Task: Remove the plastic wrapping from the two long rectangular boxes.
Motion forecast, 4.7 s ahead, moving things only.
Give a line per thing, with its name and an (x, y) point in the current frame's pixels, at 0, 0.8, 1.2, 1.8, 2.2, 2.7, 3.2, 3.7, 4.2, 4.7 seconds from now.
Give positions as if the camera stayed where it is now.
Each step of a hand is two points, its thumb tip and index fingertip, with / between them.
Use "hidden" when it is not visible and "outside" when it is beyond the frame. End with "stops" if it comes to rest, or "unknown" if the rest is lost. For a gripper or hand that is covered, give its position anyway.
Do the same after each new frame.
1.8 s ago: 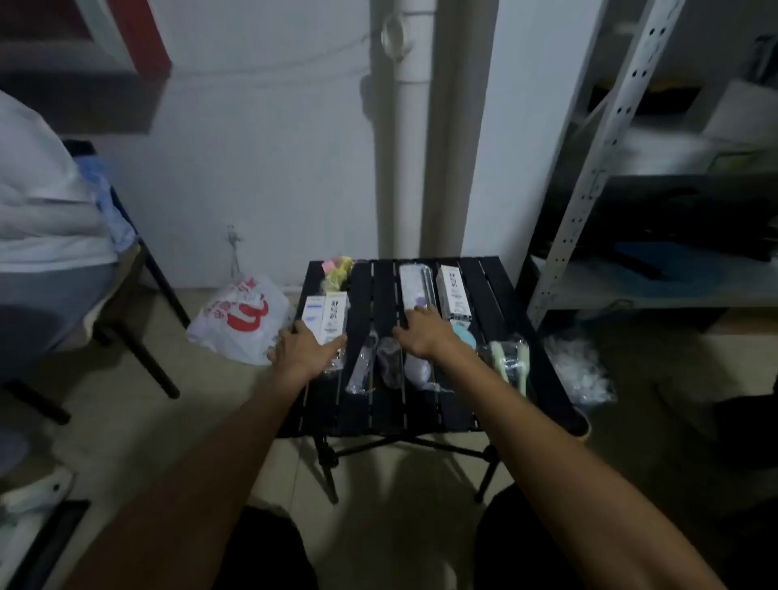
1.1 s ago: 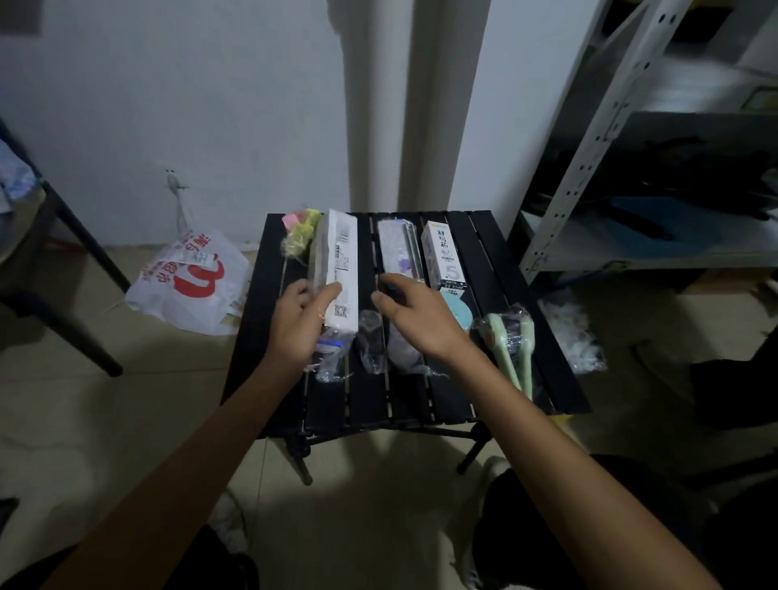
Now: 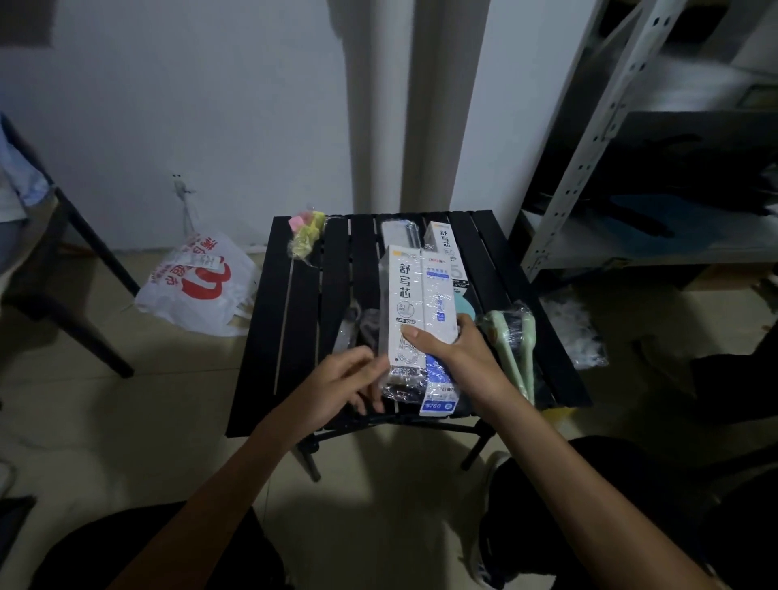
white pen refill box with a grey 5: (404, 319) (416, 293) (380, 319) (383, 339) (384, 334) (395, 360) (359, 328) (361, 334) (350, 351) (320, 337)
long white and blue box: (439, 328) (452, 301) (418, 324) hidden hidden hidden (385, 336) (397, 341) (388, 343) (361, 331)
clear plastic wrap: (417, 335) (401, 316) (393, 335) (404, 362) (418, 352) (403, 360) (421, 340) (412, 355) (404, 365) (400, 342)
left hand: (388, 360)/(382, 382) (354, 329)/(353, 347) (349, 326)/(360, 320) (395, 353)/(384, 316) (393, 351)/(383, 314) (406, 374)/(374, 319) (369, 342)/(373, 320) (360, 334)/(379, 324) (372, 343)/(380, 318) (342, 326)/(347, 304)
right hand: (403, 335)/(430, 320) (412, 320)/(453, 300) (389, 335)/(408, 314) (397, 318)/(406, 340) (428, 305)/(444, 340) (411, 308)/(434, 328) (486, 279)/(487, 294) (404, 337)/(415, 342) (390, 335)/(399, 342) (424, 370)/(421, 351)

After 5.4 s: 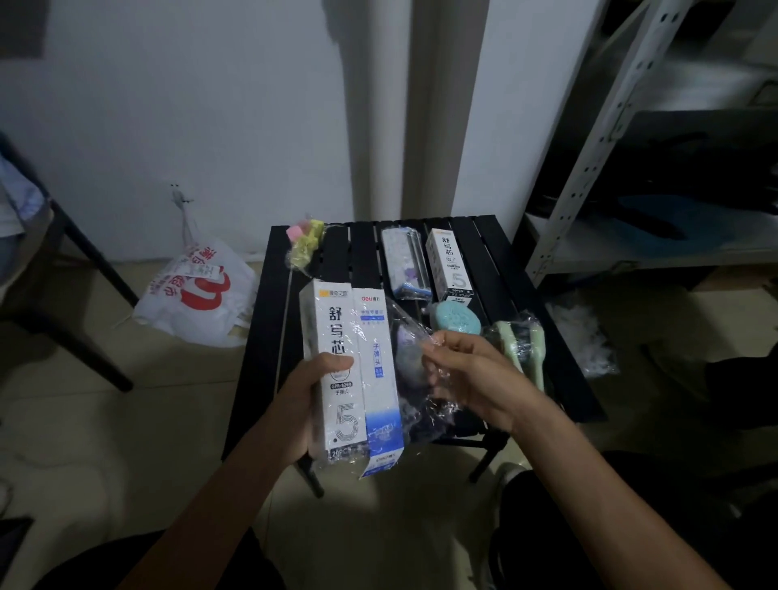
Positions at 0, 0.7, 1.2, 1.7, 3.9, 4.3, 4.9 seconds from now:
white pen refill box with a grey 5: (336, 369) (324, 365) (330, 371) (330, 373) (336, 398) (317, 387) (293, 375)
long white and blue box: (377, 372) (367, 371) (376, 381) (379, 382) (384, 420) (364, 401) (340, 378)
clear plastic wrap: (416, 375) (420, 371) (438, 376) (428, 380) (431, 386) (408, 393) (369, 404)
left hand: (352, 364)/(368, 343) (346, 371)/(373, 346) (349, 369)/(372, 357) (355, 367)/(364, 347) (348, 447)/(368, 401) unknown
right hand: (418, 348)/(425, 358) (444, 314)/(466, 347) (447, 322)/(437, 329) (449, 353)/(482, 344) (505, 293)/(497, 283) unknown

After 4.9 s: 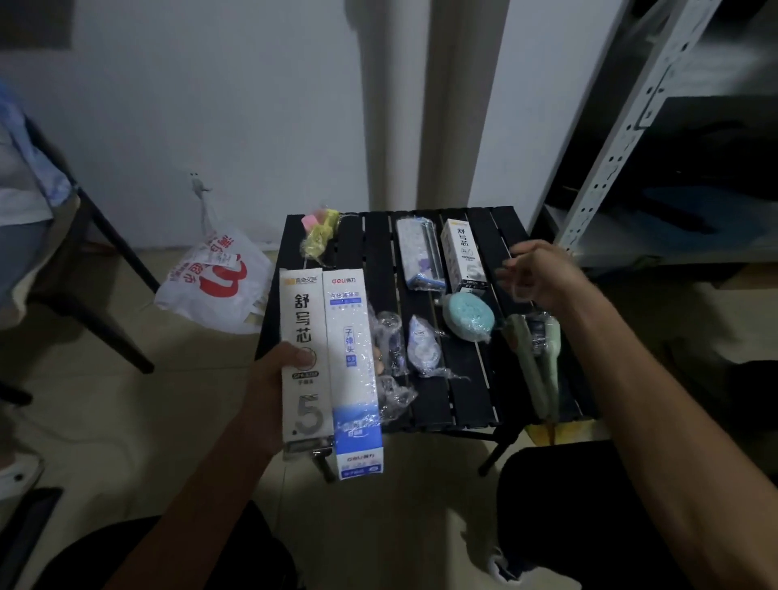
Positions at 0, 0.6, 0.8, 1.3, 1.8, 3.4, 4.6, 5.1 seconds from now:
white pen refill box with a grey 5: (305, 360) (335, 357) (329, 361) (313, 372) (311, 378) (339, 340) (359, 332) (392, 382)
long white and blue box: (351, 365) (377, 354) (371, 362) (358, 371) (354, 379) (384, 360) (315, 345) (348, 389)
clear plastic wrap: (379, 392) (402, 377) (392, 378) (380, 392) (376, 399) (403, 375) (418, 336) (428, 382)
left hand: (319, 354)/(341, 339) (351, 352)/(372, 323) (344, 358)/(365, 330) (325, 361)/(354, 330) (326, 367)/(350, 346) (382, 356)/(368, 340) (299, 324)/(316, 334) (368, 344)/(381, 357)
right hand: (517, 272)/(510, 259) (447, 293)/(461, 325) (451, 330)/(450, 344) (450, 418)/(435, 424) (424, 483)/(403, 481) (377, 368)/(397, 347) (449, 309)/(438, 325) (395, 326)/(377, 351)

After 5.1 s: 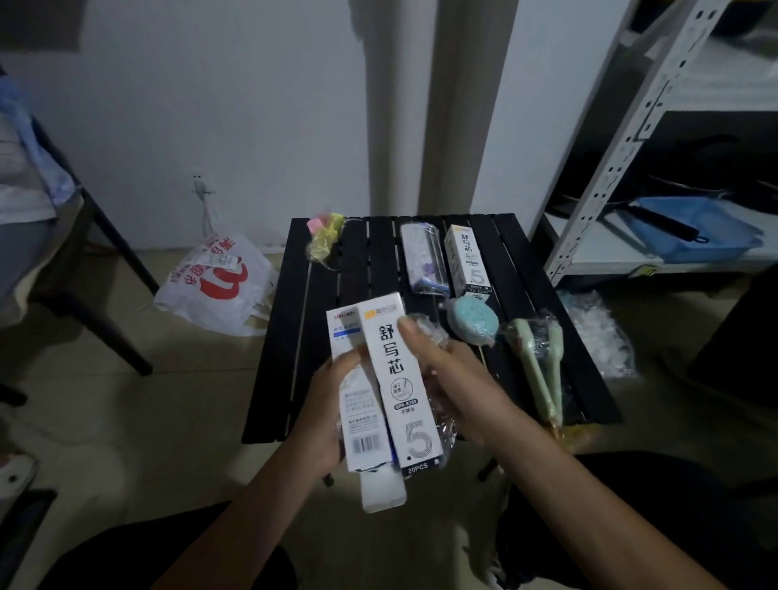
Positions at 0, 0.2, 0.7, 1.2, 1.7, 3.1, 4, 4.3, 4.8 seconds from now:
white pen refill box with a grey 5: (401, 383) (416, 376) (401, 360) (372, 355) (369, 364) (327, 344) (310, 354) (298, 349) (288, 344)
long white and blue box: (357, 389) (373, 388) (359, 362) (382, 356) (405, 351) (371, 328) (347, 327) (334, 323) (329, 347)
clear plastic wrap: (438, 383) (443, 367) (433, 370) (409, 369) (408, 366) (406, 361) (384, 342) (379, 345) (409, 353)
left hand: (378, 346)/(390, 358) (398, 353)/(396, 343) (384, 338)/(383, 336) (404, 355)/(396, 335) (390, 367)/(397, 333) (354, 342)/(354, 314) (346, 335)/(342, 325) (333, 321)/(327, 316) (323, 337)/(316, 326)
right hand: (405, 327)/(386, 353) (408, 314)/(402, 348) (407, 321)/(391, 327) (405, 319)/(396, 346) (398, 317)/(396, 348) (382, 346)/(388, 354) (374, 351)/(369, 319) (380, 351)/(376, 371) (423, 355)/(408, 362)

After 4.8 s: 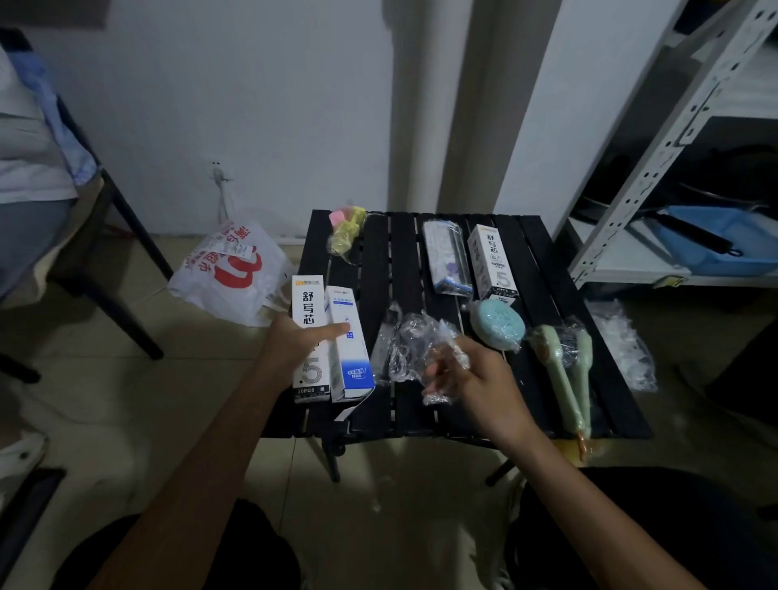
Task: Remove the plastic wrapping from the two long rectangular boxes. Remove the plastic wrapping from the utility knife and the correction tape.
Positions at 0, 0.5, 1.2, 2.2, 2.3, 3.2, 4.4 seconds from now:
clear plastic wrap: (435, 355) (464, 362) (496, 365) (673, 350) (657, 347) hidden hidden
left hand: (345, 333)/(337, 322) (346, 317)/(313, 328) (505, 367)/(503, 342) (592, 314)/(620, 304) (580, 320)/(611, 313) (389, 360)/(412, 361) (388, 384)/(400, 351)
right hand: (450, 357)/(434, 364) (436, 358)/(450, 368) (502, 352)/(469, 339) (662, 353)/(669, 361) (655, 346)/(656, 352) (500, 325)/(497, 322) (413, 352)/(441, 335)

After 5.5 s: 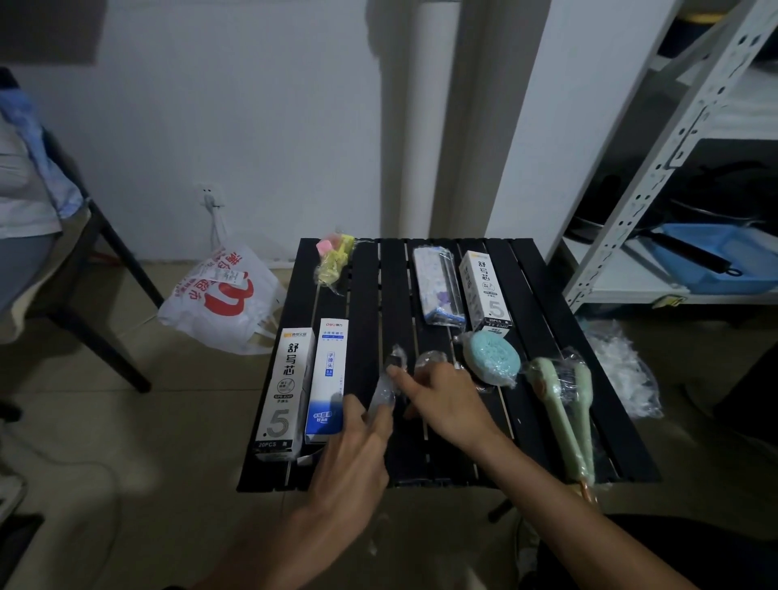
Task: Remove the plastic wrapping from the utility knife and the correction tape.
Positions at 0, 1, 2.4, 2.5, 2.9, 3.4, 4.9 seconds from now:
plastic-wrapped utility knife: (385, 387) (402, 383) (381, 396) (372, 399) (368, 405) (382, 416) (383, 388)
left hand: (371, 447)/(387, 413) (406, 409)/(405, 411) (379, 376)/(395, 426) (370, 370)/(386, 423) (362, 360)/(397, 403) (387, 375)/(403, 388) (367, 356)/(361, 401)
right hand: (390, 365)/(413, 408) (429, 339)/(438, 374) (382, 384)/(394, 411) (390, 387)/(412, 415) (413, 380)/(425, 398) (395, 405)/(404, 419) (414, 426)/(431, 418)

